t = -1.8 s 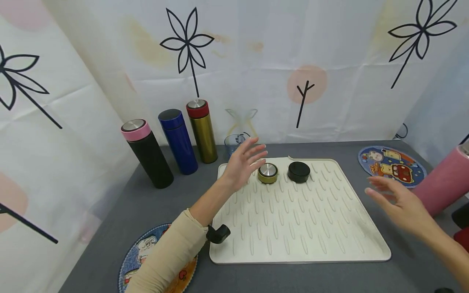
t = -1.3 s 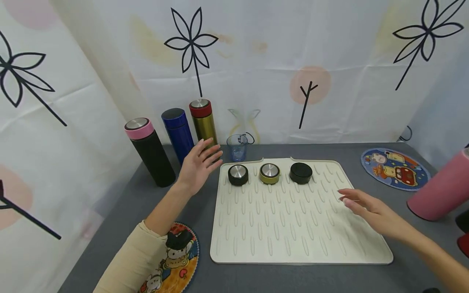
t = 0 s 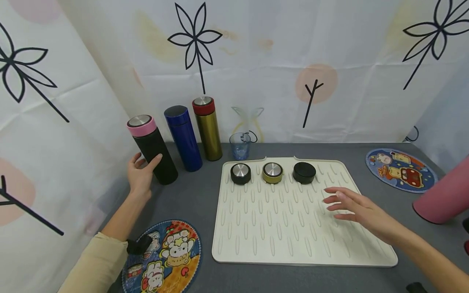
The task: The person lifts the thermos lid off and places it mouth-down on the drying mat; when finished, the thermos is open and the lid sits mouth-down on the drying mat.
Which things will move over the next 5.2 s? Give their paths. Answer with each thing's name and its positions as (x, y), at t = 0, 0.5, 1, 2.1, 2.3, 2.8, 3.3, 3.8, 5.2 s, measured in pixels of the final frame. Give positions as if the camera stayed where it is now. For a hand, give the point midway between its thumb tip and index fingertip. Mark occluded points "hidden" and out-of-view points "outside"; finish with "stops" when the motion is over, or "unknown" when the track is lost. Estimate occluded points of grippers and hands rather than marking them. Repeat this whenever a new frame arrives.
black thermos body: (156, 155) (157, 155) (156, 155) (209, 177) (215, 183) (236, 191) (239, 192) (240, 194) (238, 189)
pink lid with steel top: (141, 125) (141, 125) (141, 126) (243, 174) (257, 181) (284, 192) (289, 195) stops
left hand: (146, 153) (151, 149) (153, 149) (212, 178) (223, 183) (243, 190) (247, 194) (248, 195) (247, 189)
right hand: (332, 193) (331, 193) (331, 193) (315, 183) (306, 181) (288, 181) (287, 188) (285, 198) (288, 185)

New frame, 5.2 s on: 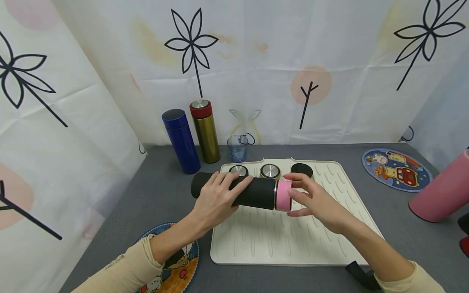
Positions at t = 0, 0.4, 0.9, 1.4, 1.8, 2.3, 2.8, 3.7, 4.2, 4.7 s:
black thermos body: (234, 190) (233, 190) (232, 189) (234, 190) (231, 188) (220, 177) (192, 171) (146, 168) (133, 161) (132, 156)
pink lid with steel top: (284, 195) (282, 196) (283, 192) (285, 194) (286, 189) (286, 190) (273, 194) (258, 193) (250, 195) (243, 198)
left hand: (244, 191) (243, 190) (241, 188) (242, 189) (237, 187) (218, 179) (192, 173) (143, 163) (129, 156) (128, 150)
right hand: (284, 185) (282, 191) (279, 190) (284, 185) (286, 185) (286, 186) (271, 192) (253, 193) (245, 194) (238, 199)

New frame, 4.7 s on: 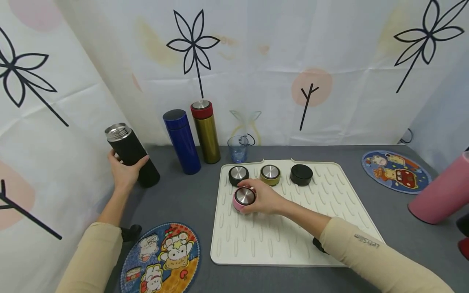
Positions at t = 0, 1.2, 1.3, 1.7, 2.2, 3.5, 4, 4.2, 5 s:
blue thermos body: (184, 148) (184, 148) (184, 148) (184, 148) (184, 148) (184, 147) (179, 143) (179, 142) (205, 165)
blue lid with dark top: (175, 119) (175, 119) (175, 119) (175, 119) (175, 119) (175, 119) (170, 115) (171, 114) (222, 146)
left hand: (129, 150) (124, 154) (123, 153) (147, 146) (163, 139) (181, 137) (177, 134) (178, 135) (208, 163)
right hand: (238, 199) (234, 200) (234, 200) (237, 196) (253, 185) (285, 195) (288, 194) (291, 191) (289, 183)

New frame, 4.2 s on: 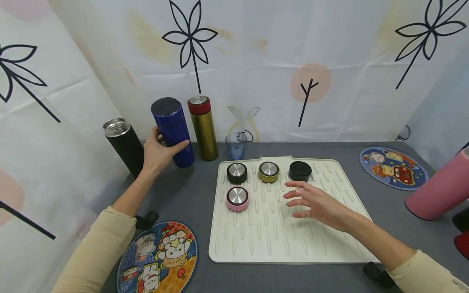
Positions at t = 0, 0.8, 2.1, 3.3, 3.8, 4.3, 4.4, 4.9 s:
blue thermos body: (176, 140) (204, 164) (224, 189) (226, 190) (225, 191) (223, 193) stops
blue lid with dark top: (167, 111) (221, 143) (270, 190) stops
left hand: (175, 132) (206, 161) (241, 191) (241, 194) (239, 195) (238, 195) stops
right hand: (290, 189) (289, 181) (268, 184) (272, 188) (271, 195) (272, 183) (271, 184) (270, 190)

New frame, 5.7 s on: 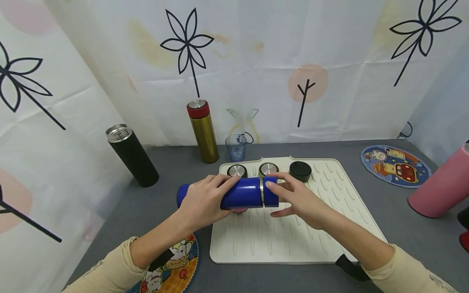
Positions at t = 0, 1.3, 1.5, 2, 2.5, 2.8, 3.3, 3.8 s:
blue thermos body: (221, 195) (226, 183) (221, 176) (193, 166) (180, 158) (176, 155) (171, 153) (169, 151)
blue lid with dark top: (270, 192) (274, 181) (273, 183) (273, 185) (272, 192) (271, 195) stops
left hand: (236, 196) (223, 187) (217, 180) (193, 158) (177, 151) (172, 148) (167, 145) (164, 143)
right hand: (267, 181) (272, 182) (272, 181) (272, 185) (268, 192) (267, 194) (266, 199) (266, 199)

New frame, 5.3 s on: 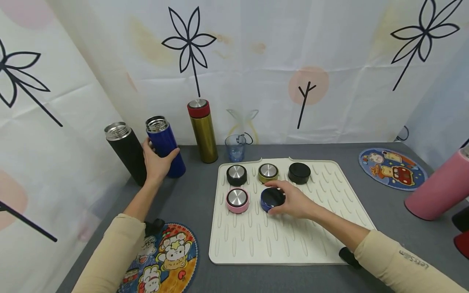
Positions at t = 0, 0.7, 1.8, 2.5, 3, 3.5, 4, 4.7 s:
gold thermos with red lid: (203, 132) (203, 132) (203, 132) (206, 131) (206, 131) (206, 133) (213, 133) (234, 152)
left hand: (160, 142) (175, 144) (195, 123) (198, 118) (199, 119) (201, 122) (209, 126) (231, 152)
right hand: (266, 200) (266, 199) (280, 186) (289, 191) (292, 194) (295, 192) (297, 188) (292, 177)

